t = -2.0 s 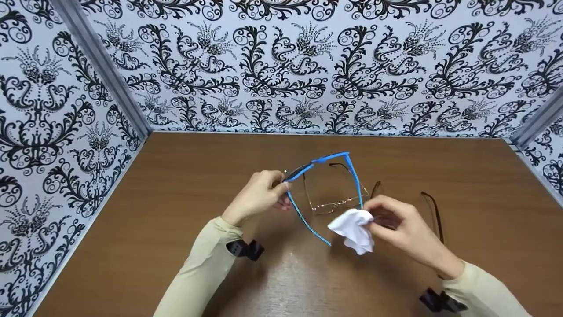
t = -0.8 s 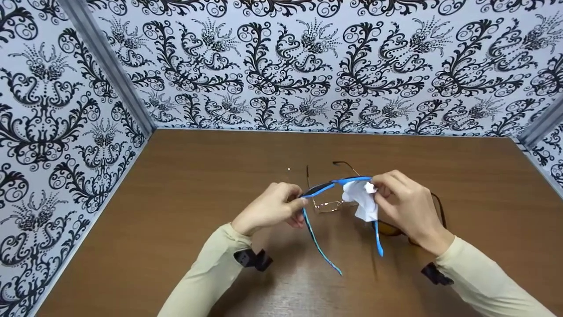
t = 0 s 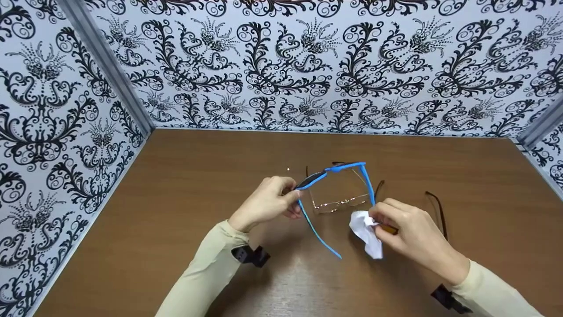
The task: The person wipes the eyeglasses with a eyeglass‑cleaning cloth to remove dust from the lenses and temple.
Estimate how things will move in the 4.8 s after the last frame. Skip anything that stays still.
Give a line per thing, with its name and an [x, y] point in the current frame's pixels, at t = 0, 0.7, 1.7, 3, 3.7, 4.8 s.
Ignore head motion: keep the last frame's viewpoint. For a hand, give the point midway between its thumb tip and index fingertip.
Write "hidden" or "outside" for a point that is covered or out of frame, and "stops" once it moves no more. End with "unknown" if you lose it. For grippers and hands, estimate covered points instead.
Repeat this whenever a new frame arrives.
blue-framed sunglasses: [328, 171] [341, 169] [358, 178] [329, 159] [329, 155] [333, 154]
white cleaning cloth: [366, 232] [349, 241] [340, 213] [366, 247] [345, 230] [325, 212]
left hand: [303, 201] [319, 204] [335, 209] [312, 192] [316, 196] [325, 195]
right hand: [375, 225] [356, 237] [344, 211] [374, 246] [356, 224] [335, 214]

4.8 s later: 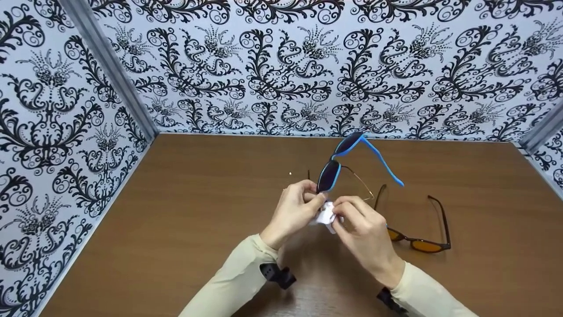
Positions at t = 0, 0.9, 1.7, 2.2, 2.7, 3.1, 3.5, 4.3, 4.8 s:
blue-framed sunglasses: [334, 158] [315, 152] [271, 138] [264, 158] [271, 198] [263, 205] stops
thin gold-framed eyeglasses: [362, 188] [362, 188] [362, 188] [362, 188] [362, 188] [362, 188] [362, 188] [362, 188] [345, 207]
white cleaning cloth: [326, 215] [367, 227] [393, 214] [393, 216] [392, 219] [391, 221] [392, 222] [388, 226] [387, 228]
left hand: [327, 199] [307, 192] [248, 167] [234, 168] [238, 194] [233, 203] [235, 203] [267, 203] [318, 210]
right hand: [336, 217] [382, 222] [410, 209] [410, 212] unknown

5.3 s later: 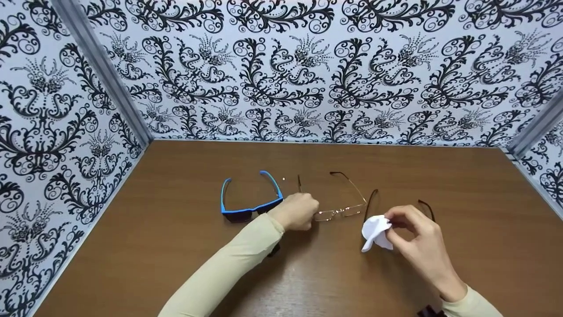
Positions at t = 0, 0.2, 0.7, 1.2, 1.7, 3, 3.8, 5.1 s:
thin gold-framed eyeglasses: [338, 212] [339, 208] [358, 205] [356, 189] [347, 191] [351, 205] [351, 205] [346, 209]
white cleaning cloth: [376, 232] [377, 231] [368, 226] [346, 215] [345, 214] [344, 226] [343, 227] [381, 221]
left hand: [308, 219] [310, 218] [330, 226] [334, 224] [331, 225] [325, 234] stops
right hand: [388, 226] [388, 225] [378, 214] [344, 212] [347, 216] [344, 227] [341, 221] [382, 213]

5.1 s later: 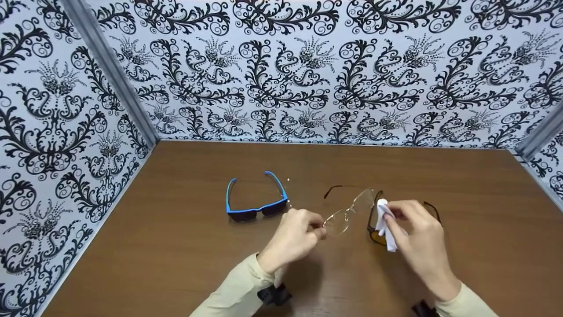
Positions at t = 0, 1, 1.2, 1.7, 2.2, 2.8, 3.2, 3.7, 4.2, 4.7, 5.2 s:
thin gold-framed eyeglasses: [349, 210] [354, 221] [350, 222] [352, 219] [349, 218] [333, 220] [342, 227] [349, 212] [347, 208] [346, 203] [349, 203]
white cleaning cloth: [385, 223] [377, 213] [362, 214] [380, 216] [366, 216] [345, 213] [339, 209] [373, 208] [374, 209] [389, 208] [382, 202]
left hand: [325, 235] [328, 244] [328, 241] [325, 241] [324, 237] [327, 233] [326, 228] [320, 228] stops
right hand: [387, 214] [378, 210] [365, 218] [380, 210] [368, 217] [349, 216] [346, 212] [377, 207] [378, 205] [398, 200] [391, 194]

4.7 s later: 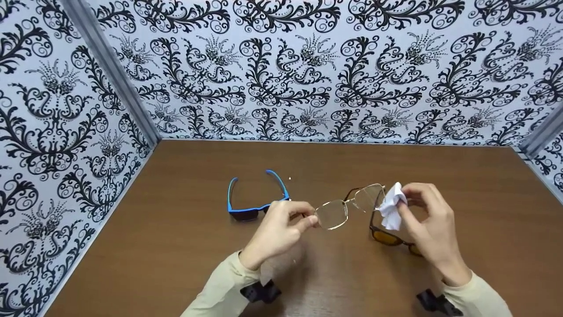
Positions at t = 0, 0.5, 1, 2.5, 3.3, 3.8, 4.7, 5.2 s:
thin gold-framed eyeglasses: [348, 202] [351, 202] [352, 203] [333, 176] [346, 185] [343, 192] [348, 200] [351, 199]
white cleaning cloth: [391, 207] [384, 201] [386, 202] [350, 215] [333, 198] [329, 204] [320, 214] [321, 214]
left hand: [320, 224] [320, 225] [321, 226] [307, 199] [317, 219] [323, 232] stops
right hand: [401, 199] [394, 193] [395, 195] [355, 208] [339, 202] [337, 207] [324, 219] [326, 218]

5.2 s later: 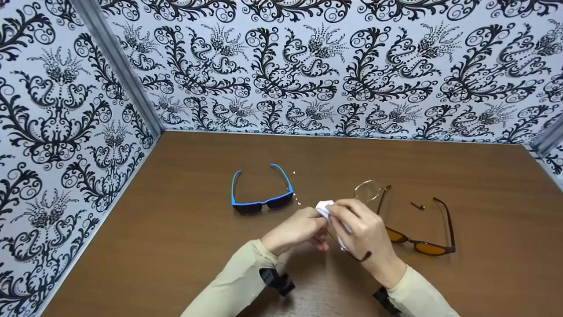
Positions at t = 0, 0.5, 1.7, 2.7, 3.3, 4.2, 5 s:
thin gold-framed eyeglasses: [357, 195] [359, 191] [351, 200] [351, 208] [351, 208] [355, 205] [355, 201]
white cleaning cloth: [326, 210] [336, 211] [336, 233] [360, 216] [365, 214] [366, 217] [366, 211]
right hand: [331, 215] [338, 209] [334, 221] [368, 203] [371, 201] [370, 204] [374, 198]

